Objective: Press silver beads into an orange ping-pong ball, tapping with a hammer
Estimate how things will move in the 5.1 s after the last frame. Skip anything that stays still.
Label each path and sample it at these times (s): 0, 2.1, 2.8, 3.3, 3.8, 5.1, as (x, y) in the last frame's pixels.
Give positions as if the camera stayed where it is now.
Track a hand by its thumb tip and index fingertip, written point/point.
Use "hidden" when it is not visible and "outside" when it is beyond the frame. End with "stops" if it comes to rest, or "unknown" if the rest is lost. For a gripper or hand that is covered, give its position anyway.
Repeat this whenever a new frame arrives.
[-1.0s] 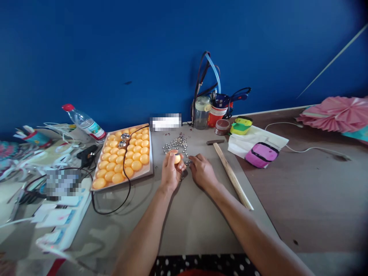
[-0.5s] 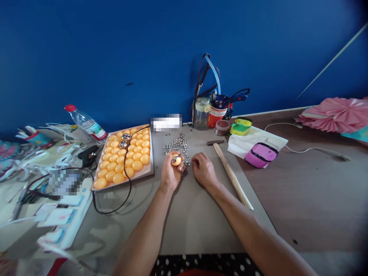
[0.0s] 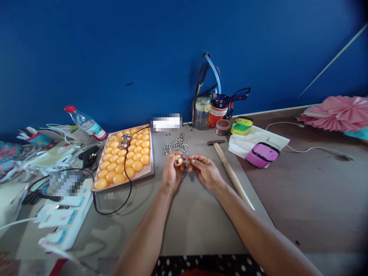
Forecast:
left hand: (175, 154)/(180, 155) (182, 158)/(182, 156) (175, 153)/(178, 154) (181, 157)/(181, 154) stops
right hand: (191, 161)/(190, 159) (190, 161)/(192, 164) (194, 163)/(192, 164) (191, 161)/(192, 162) (194, 159)/(191, 158) (187, 163)/(189, 167)

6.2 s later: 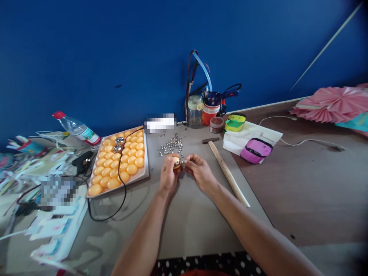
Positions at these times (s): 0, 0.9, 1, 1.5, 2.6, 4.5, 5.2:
orange ping-pong ball with silver beads: (176, 163) (172, 159) (173, 161) (175, 161) (177, 161) hidden (167, 159)
right hand: (184, 161)/(187, 161) (192, 159)/(188, 156) (191, 159)/(188, 159) (187, 156)/(190, 159) (183, 162)/(185, 160) (182, 163)/(187, 165) (188, 164)/(184, 161)

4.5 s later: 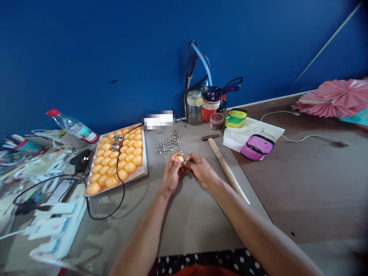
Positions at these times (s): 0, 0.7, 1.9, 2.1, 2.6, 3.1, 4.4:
orange ping-pong ball with silver beads: hidden (165, 157) (171, 157) (172, 156) stops
right hand: (180, 161)/(186, 163) (187, 162)/(183, 159) (188, 158)/(185, 157) (188, 158)/(185, 155) (187, 158)/(185, 157) (189, 158)/(186, 156) (186, 157)/(186, 155)

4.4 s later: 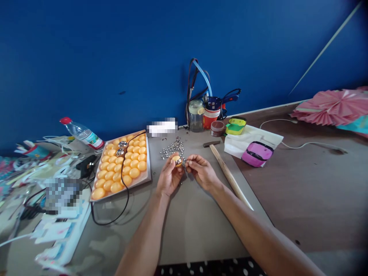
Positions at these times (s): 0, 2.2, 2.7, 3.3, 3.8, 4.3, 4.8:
right hand: (189, 162)/(189, 161) (185, 164)/(190, 167) (191, 160)/(193, 161) (188, 168)/(183, 161) (186, 169)/(184, 168) (187, 166)/(184, 167) (189, 161)/(188, 163)

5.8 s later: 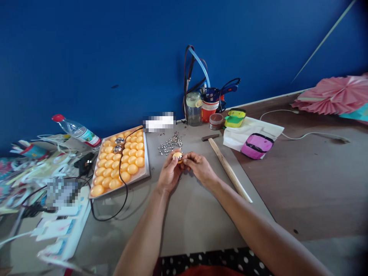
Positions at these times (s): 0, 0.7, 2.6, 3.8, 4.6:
left hand: (177, 157)/(179, 151) (178, 157)/(180, 152) (177, 157)/(180, 153) (165, 153)/(174, 151) (171, 154)/(177, 152)

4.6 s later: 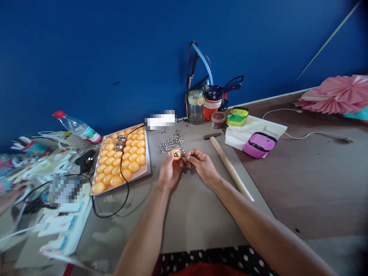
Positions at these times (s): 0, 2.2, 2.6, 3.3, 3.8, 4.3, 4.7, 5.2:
orange ping-pong ball with silver beads: (177, 155) (179, 156) (169, 154) (154, 154) (160, 155) (162, 153) (165, 152) (166, 153)
left hand: (172, 152)/(179, 150) (177, 155)/(182, 153) (161, 150)/(171, 149) (147, 151)/(155, 150) (153, 151)/(161, 150) (156, 149)/(163, 148) (161, 150)/(163, 145) (165, 151)/(164, 150)
right hand: (185, 157)/(187, 158) (186, 156)/(189, 159) (189, 159)/(184, 155) (175, 171)/(179, 153) (183, 163)/(180, 163) (188, 155)/(185, 157) (186, 155)/(184, 158) (189, 155)/(184, 155)

